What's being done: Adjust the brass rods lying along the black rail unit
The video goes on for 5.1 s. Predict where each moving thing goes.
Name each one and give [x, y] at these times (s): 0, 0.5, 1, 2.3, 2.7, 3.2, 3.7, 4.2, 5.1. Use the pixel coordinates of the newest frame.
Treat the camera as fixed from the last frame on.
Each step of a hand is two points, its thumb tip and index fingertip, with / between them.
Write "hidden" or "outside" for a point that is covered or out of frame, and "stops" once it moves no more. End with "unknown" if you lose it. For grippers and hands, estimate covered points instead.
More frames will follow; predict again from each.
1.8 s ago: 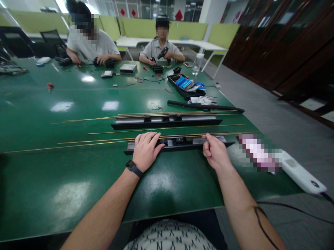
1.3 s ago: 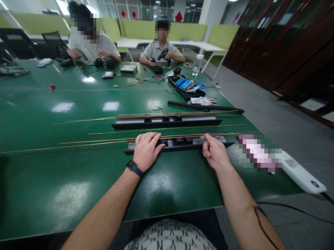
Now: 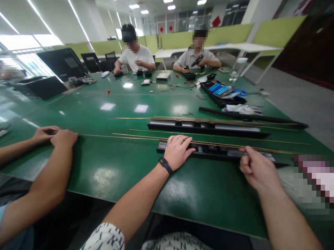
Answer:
long thin brass rod: [163, 140] [164, 140] [165, 140] [180, 142] [181, 142] [184, 142] [188, 143] [188, 142] [192, 142]
right hand: [245, 145]/[242, 150] [246, 145]/[242, 150] [246, 145]/[243, 150] [253, 145]/[248, 150] [256, 145]/[251, 151] [256, 145]/[252, 152] [254, 145]/[251, 152] stops

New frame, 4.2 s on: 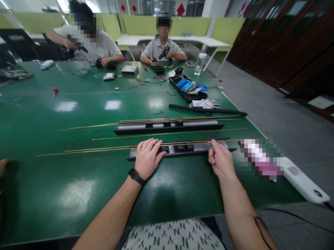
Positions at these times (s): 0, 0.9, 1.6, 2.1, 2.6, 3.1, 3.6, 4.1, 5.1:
long thin brass rod: [160, 144] [163, 144] [163, 144] [165, 143] [170, 143] [172, 144] [173, 143] [175, 143] [177, 143]

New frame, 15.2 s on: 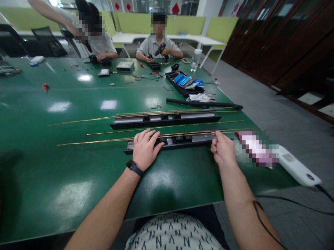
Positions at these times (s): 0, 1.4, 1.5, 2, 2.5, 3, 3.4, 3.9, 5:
long thin brass rod: [174, 135] [161, 136] [160, 136] [157, 136] [158, 136] [159, 136] [158, 137] [159, 136] [164, 135]
right hand: [216, 128]/[213, 134] [209, 129]/[207, 134] [209, 129]/[207, 135] [207, 130]/[205, 134] [208, 129]/[206, 134] [209, 130]/[207, 134] stops

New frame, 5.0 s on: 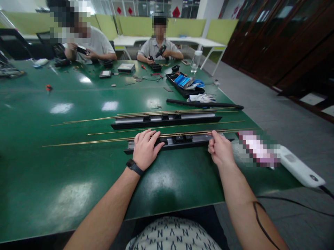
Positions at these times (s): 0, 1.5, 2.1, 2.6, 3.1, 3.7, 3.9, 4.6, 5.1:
long thin brass rod: [164, 135] [173, 135] stops

